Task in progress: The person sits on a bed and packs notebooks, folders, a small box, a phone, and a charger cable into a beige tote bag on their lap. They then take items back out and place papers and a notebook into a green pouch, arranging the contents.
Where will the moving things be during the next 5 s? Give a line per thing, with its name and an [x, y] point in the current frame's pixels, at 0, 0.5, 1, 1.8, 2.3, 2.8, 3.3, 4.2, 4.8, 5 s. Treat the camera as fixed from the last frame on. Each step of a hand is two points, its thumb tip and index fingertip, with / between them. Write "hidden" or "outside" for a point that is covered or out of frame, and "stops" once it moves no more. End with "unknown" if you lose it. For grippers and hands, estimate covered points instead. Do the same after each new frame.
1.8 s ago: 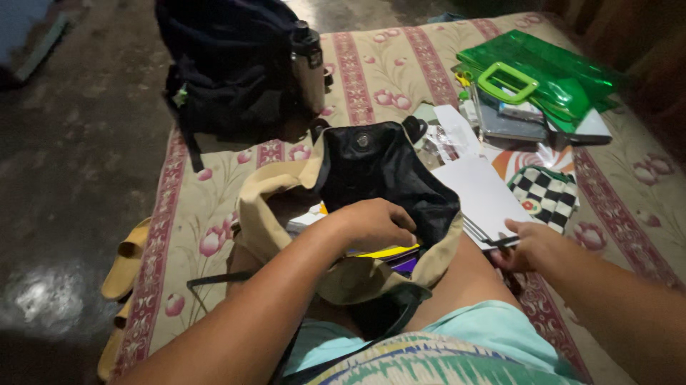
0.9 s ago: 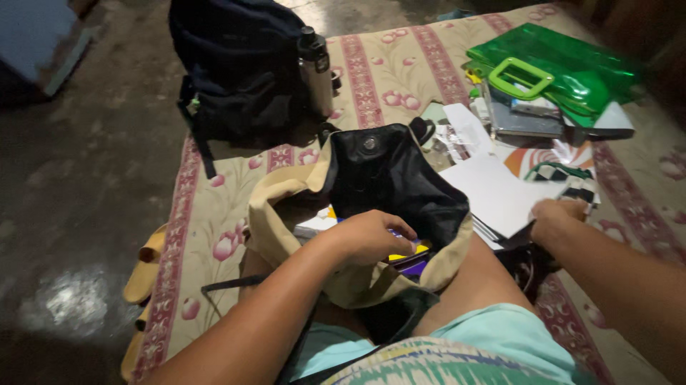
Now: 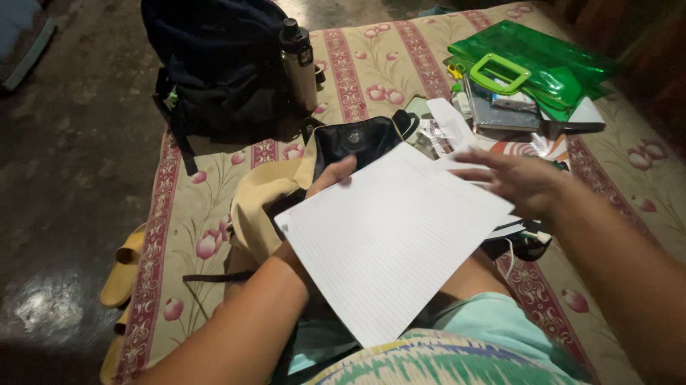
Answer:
white lined notepad: [391, 241] [359, 230] [370, 233] [368, 234] [358, 232] [340, 245] [312, 210] [307, 248] [314, 202] [259, 151]
white notepad with handwriting: hidden hidden hidden hidden hidden hidden hidden [390, 236] [385, 198] [381, 204]
white lined notepad: [473, 187] [474, 187] [469, 176] [483, 207] [503, 137] [435, 158] [377, 236] [507, 213] stops
left hand: [348, 157]/[395, 175] [311, 167]/[349, 169] [317, 172]/[354, 171] [317, 175]/[333, 167] [310, 176]/[336, 175] [315, 156]/[372, 157] [305, 175]/[333, 166] [326, 192]/[368, 193] [293, 157]/[332, 165] [204, 114]/[230, 130]
right hand: [471, 151]/[448, 161] [509, 198]/[499, 205] [501, 193]/[496, 198] [499, 231]/[499, 234] [534, 199]/[532, 175] [498, 117]/[466, 96] [406, 139]/[395, 127] [570, 211]/[567, 217] [413, 186]/[408, 188] [408, 209]/[405, 220]

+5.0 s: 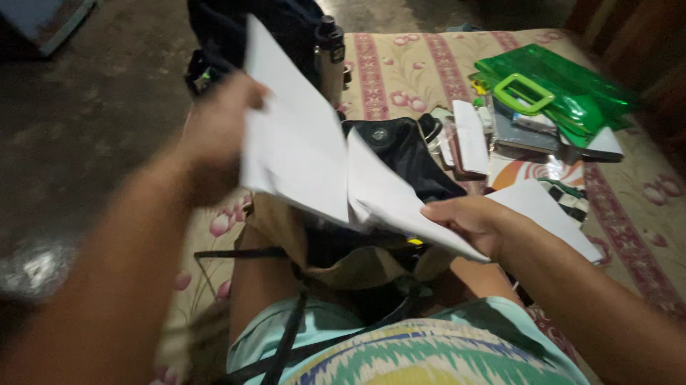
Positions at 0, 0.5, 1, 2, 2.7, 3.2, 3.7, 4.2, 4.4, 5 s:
beige tote bag: [348, 246] [348, 246] [348, 246] [348, 246] [348, 246] [388, 181] [374, 197] [349, 185] [358, 188] [377, 173]
white lined notepad: [295, 134] [278, 110] [340, 159] [367, 243] [402, 215] [397, 216] [368, 216] [392, 225] [399, 232] [381, 243]
white notepad with handwriting: [397, 203] [407, 215] [384, 225] [416, 211] hidden hidden hidden hidden hidden hidden
left hand: [252, 90]/[269, 110] [206, 67]/[260, 76] [278, 109]/[319, 133] [313, 195]/[342, 216] [365, 201]/[365, 214] [377, 184]/[373, 173] [349, 139]/[375, 132] [377, 233]/[390, 211] [397, 234]/[397, 213] [395, 220]/[392, 219]
right hand: [423, 210]/[418, 221] [437, 222]/[441, 230] [407, 198]/[410, 200] [422, 210]/[417, 200] [470, 226]/[418, 203] [426, 249]/[386, 224] [398, 248]/[373, 230] [404, 223]/[392, 215] [435, 185]/[453, 167] [462, 159]/[456, 155]

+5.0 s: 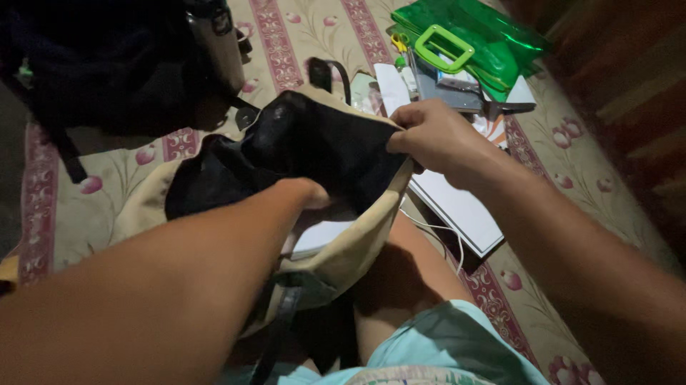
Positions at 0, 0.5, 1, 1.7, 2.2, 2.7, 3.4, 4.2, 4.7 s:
beige tote bag: [289, 187] [279, 221] [271, 314] stops
white lined notepad: [322, 235] [302, 242] [302, 242] hidden hidden hidden hidden hidden hidden
white lined notepad: [456, 209] [462, 184] [474, 185] [406, 367] outside [153, 366] outside [280, 260] [275, 301]
white lined notepad: hidden hidden hidden hidden hidden hidden [310, 225] [274, 259] hidden
left hand: [333, 204]/[329, 202] [328, 209]/[331, 206] [334, 198]/[341, 192] [282, 178]/[358, 218] [164, 204]/[201, 181] [49, 200]/[147, 188] outside [236, 208]/[247, 215] [271, 240]/[279, 249]
right hand: [388, 147]/[381, 140] [482, 160]/[477, 161] [547, 220]/[547, 218] [420, 156]/[395, 147] [279, 246]/[279, 137] [283, 209]/[277, 206] [361, 224]/[361, 225] [332, 264]/[312, 179] [358, 305]/[283, 259]

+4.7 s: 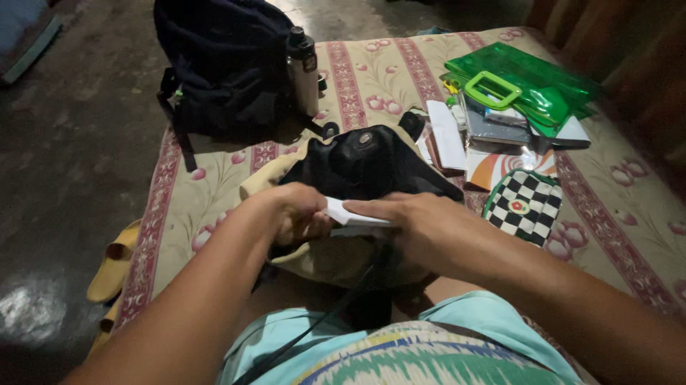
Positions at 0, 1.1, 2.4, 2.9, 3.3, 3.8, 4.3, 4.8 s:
beige tote bag: [354, 198] [357, 186] [354, 193] [354, 193] [354, 193] [354, 193] [349, 178] [358, 180]
white lined notepad: [352, 214] [347, 219] [364, 223] [369, 219] [377, 221] [377, 203] [372, 207] [371, 219]
left hand: [337, 216]/[342, 222] [326, 101]/[315, 67] [348, 176]/[356, 168] [324, 235]/[333, 222] [344, 235]/[365, 208] [356, 211]/[365, 206] [354, 215]/[359, 212] [314, 152]/[319, 95]
right hand: [406, 241]/[354, 204] [394, 232]/[361, 214] [409, 241]/[367, 206] [414, 241]/[408, 236] [408, 240]/[410, 237] [386, 216]/[375, 207] [439, 176]/[439, 159] [377, 159]/[366, 156]

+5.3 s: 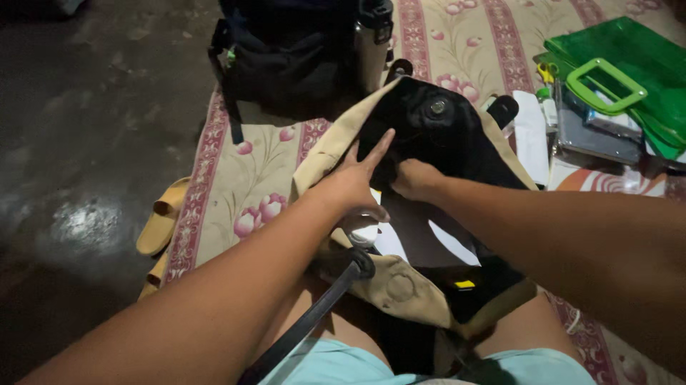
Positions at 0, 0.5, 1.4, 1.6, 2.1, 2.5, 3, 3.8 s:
beige tote bag: [407, 209] [410, 206] [444, 199] stops
folded white paper bundle: [530, 137] [530, 137] [530, 137] [530, 137] [552, 121] [551, 101] [554, 120] [556, 126]
left hand: [383, 223]/[390, 126] [382, 219]/[384, 125] [411, 164]/[399, 173] [410, 233]/[409, 218] [548, 87]/[536, 105] [631, 125]/[634, 127] [577, 165]/[576, 173] [551, 137]/[538, 144]
right hand: [396, 185]/[402, 180] [404, 161]/[409, 159] [422, 182]/[414, 151] [567, 129]/[543, 115] [523, 171]/[521, 159] [506, 162]/[508, 160] [536, 163]/[559, 146] [550, 160]/[553, 150]

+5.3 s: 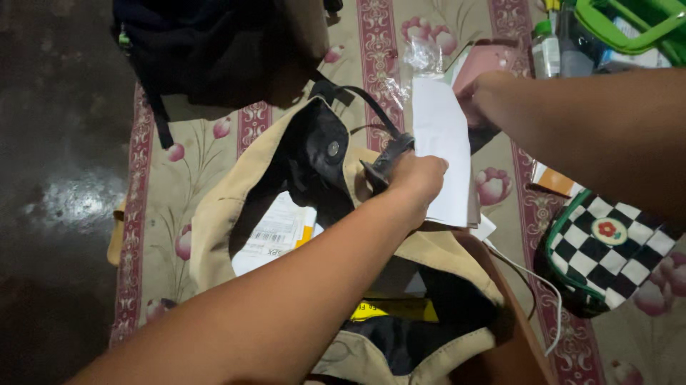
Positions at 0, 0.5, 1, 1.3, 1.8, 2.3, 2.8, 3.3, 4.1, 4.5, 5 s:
beige tote bag: [338, 257] [338, 257] [338, 257] [338, 257] [306, 278] [342, 275] [318, 366] outside stops
folded white paper bundle: [442, 148] [449, 173] [548, 271] [495, 354] outside [376, 271] hidden hidden hidden hidden hidden
pink phone case: [485, 66] [472, 66] [573, 170] [530, 204] outside [382, 226] hidden hidden hidden hidden hidden
checkered pouch with green trim: [606, 246] [606, 246] [606, 246] [606, 246] [606, 246] [606, 246] [606, 246] [613, 235] [607, 206] [527, 237] [496, 357]
left hand: [449, 159]/[449, 157] [450, 185]/[444, 186] [531, 155]/[522, 177] [486, 193]/[500, 209] [368, 187]/[368, 213] [414, 137]/[426, 146] [373, 213]/[394, 241] [463, 166]/[496, 166] [512, 247]/[515, 261] [435, 307]/[444, 273] outside
right hand: [471, 93]/[477, 95] [491, 69]/[491, 72] [592, 170]/[572, 182] [557, 220]/[531, 193] outside [388, 214]/[374, 217] [370, 223]/[361, 246] [563, 282]/[554, 274] outside outside [619, 232]/[542, 210]

